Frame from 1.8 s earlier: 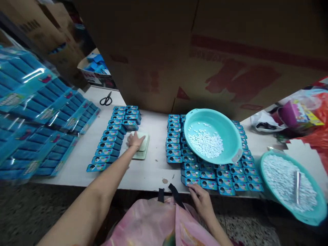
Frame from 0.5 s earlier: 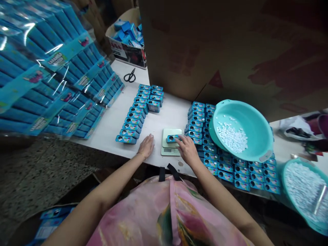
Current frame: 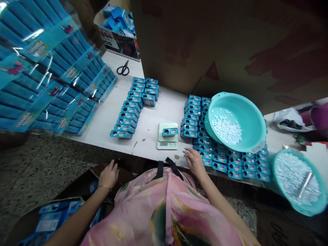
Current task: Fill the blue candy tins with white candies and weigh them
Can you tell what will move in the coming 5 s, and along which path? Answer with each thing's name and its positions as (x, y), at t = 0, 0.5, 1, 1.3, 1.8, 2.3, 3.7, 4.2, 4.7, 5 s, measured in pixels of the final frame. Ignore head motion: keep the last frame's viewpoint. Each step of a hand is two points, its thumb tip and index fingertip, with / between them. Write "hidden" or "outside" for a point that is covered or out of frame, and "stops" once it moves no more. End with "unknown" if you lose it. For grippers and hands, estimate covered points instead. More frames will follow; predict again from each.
handful of white candies: hidden hidden hidden hidden (237, 128) (168, 151) (151, 158) (153, 155) (158, 153) (156, 147)
left hand: (122, 169)/(123, 165) (137, 145)/(142, 146) (144, 136)/(151, 137) (148, 137)/(154, 138) (175, 135)/(183, 138) (172, 142)/(172, 144) (154, 151)/(156, 152) (155, 149)/(158, 147) (160, 147)/(162, 145) (158, 141)/(162, 139)
right hand: (187, 156)/(183, 152) (182, 139)/(183, 129) (195, 130)/(197, 121) (217, 133)/(222, 126) (232, 122)/(229, 121) (171, 151)/(168, 151) (183, 143)/(181, 137) (172, 144)/(170, 139) (164, 152)/(159, 147) (166, 141)/(163, 140)

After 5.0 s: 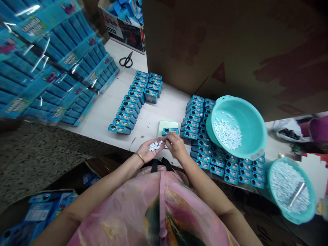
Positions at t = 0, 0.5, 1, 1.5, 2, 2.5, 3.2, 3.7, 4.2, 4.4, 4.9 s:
blue candy tin: (170, 131) (170, 131) (170, 131) (170, 131) (169, 131) (149, 99) stops
blue candy tin: (190, 135) (190, 135) (190, 135) (190, 135) (190, 135) (190, 135) (186, 136) (169, 133) stops
handful of white candies: (155, 146) (156, 146) (150, 146) (137, 155) (139, 153) (125, 154) (140, 153) (138, 155) (137, 156) (140, 156) (143, 153)
left hand: (158, 140)/(162, 138) (160, 140)/(164, 137) (152, 141)/(156, 137) (139, 150)/(142, 145) (142, 148)/(145, 144) (126, 148)/(130, 143) (144, 148)/(148, 144) (140, 148)/(145, 144) (138, 149)/(144, 145) (142, 150)/(147, 146) (144, 147)/(149, 144)
right hand: (166, 141)/(163, 139) (163, 147)/(158, 143) (173, 134)/(169, 131) (189, 139)/(186, 136) (174, 136)/(172, 127) (155, 103)/(151, 98) (188, 139)/(185, 137) (175, 142)/(172, 136) (188, 143)/(188, 137) (172, 149)/(169, 144) (175, 138)/(178, 128)

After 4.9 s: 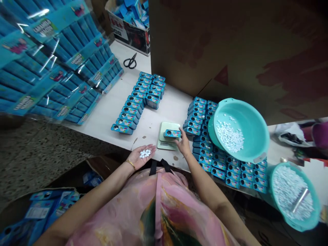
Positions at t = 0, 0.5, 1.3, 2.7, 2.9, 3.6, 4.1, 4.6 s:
blue candy tin: (173, 134) (156, 132) (172, 134) stops
handful of white candies: (145, 153) (145, 149) (145, 143) (154, 153) (156, 152) (150, 156) (151, 160) (142, 159)
left hand: (146, 147)/(151, 145) (152, 130)/(156, 130) (146, 137)/(148, 136) (156, 147)/(160, 145) (159, 147)/(163, 144) (153, 150)/(157, 148) (153, 155)/(158, 153) (144, 154)/(149, 150)
right hand: (177, 139)/(180, 129) (154, 144)/(146, 139) (173, 138)/(177, 130) (160, 153)/(156, 148) (162, 153)/(160, 151) (160, 157)/(158, 153) (160, 158)/(159, 156) (186, 140)/(186, 134)

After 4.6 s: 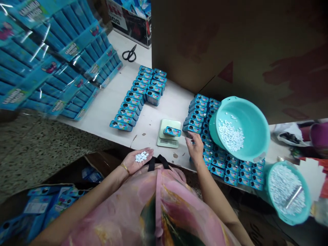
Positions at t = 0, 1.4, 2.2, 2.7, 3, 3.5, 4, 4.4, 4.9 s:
blue candy tin: (193, 128) (192, 128) (173, 131) (174, 131) (162, 136) (256, 124) (269, 127) (272, 134) (271, 136)
handful of white candies: (141, 156) (138, 146) (142, 151) (141, 150) (149, 138) (179, 135) (210, 131) (237, 127) (236, 128)
left hand: (144, 152)/(149, 148) (139, 141)/(143, 137) (143, 146)/(148, 141) (142, 145)/(147, 140) (150, 132)/(154, 131) (226, 111)/(235, 115) (239, 119)/(242, 119) (241, 123)/(245, 123) (240, 121)/(245, 122)
right hand: (188, 138)/(188, 132) (193, 132)/(191, 131) (189, 141)/(188, 135) (177, 136)/(180, 126) (168, 138)/(164, 130) (241, 134)/(232, 123) (259, 134)/(253, 125) (261, 139)/(256, 130) (267, 140)/(266, 130)

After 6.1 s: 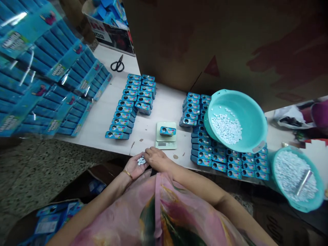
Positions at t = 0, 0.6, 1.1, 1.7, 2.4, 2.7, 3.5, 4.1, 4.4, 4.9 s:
blue candy tin: (168, 131) (168, 131) (168, 132) (158, 137) (166, 133) stops
handful of white candies: (141, 161) (141, 165) (144, 146) (147, 138) (140, 146) (143, 160) (146, 162) (138, 155) (136, 159) (148, 159)
left hand: (144, 153)/(146, 151) (145, 158)/(146, 156) (144, 141)/(147, 138) (148, 132)/(151, 130) (141, 142)/(143, 139) (145, 153)/(147, 150) (148, 154)/(150, 153) (139, 151)/(142, 146) (137, 156)/(140, 149) (150, 155)/(153, 148)
right hand: (147, 159)/(145, 158) (147, 164)/(146, 165) (172, 136)/(175, 127) (160, 141)/(154, 132) (169, 137)/(170, 129) (152, 160)/(148, 157) (151, 160)/(148, 159) (177, 135)/(173, 133) (189, 134)/(187, 132) (155, 155)/(152, 152)

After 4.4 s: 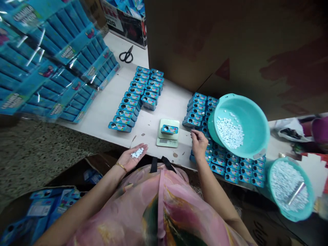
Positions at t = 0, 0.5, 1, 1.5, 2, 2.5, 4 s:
blue candy tin: (170, 129) (170, 129) (170, 129) (167, 130) (157, 119) (143, 111) (143, 111)
handful of white candies: (137, 152) (150, 153) (147, 144) (122, 157) (117, 157) (117, 159) (135, 155)
left hand: (138, 149)/(142, 143) (152, 150)/(156, 143) (150, 141)/(154, 135) (124, 154)/(128, 147) (119, 154)/(122, 146) (118, 155)/(122, 147) (135, 149)/(140, 145)
right hand: (193, 134)/(191, 131) (158, 150)/(155, 147) (170, 132)/(169, 128) (170, 135)/(168, 128) (161, 124)/(159, 116) (174, 123)/(173, 119) (184, 139)/(186, 131)

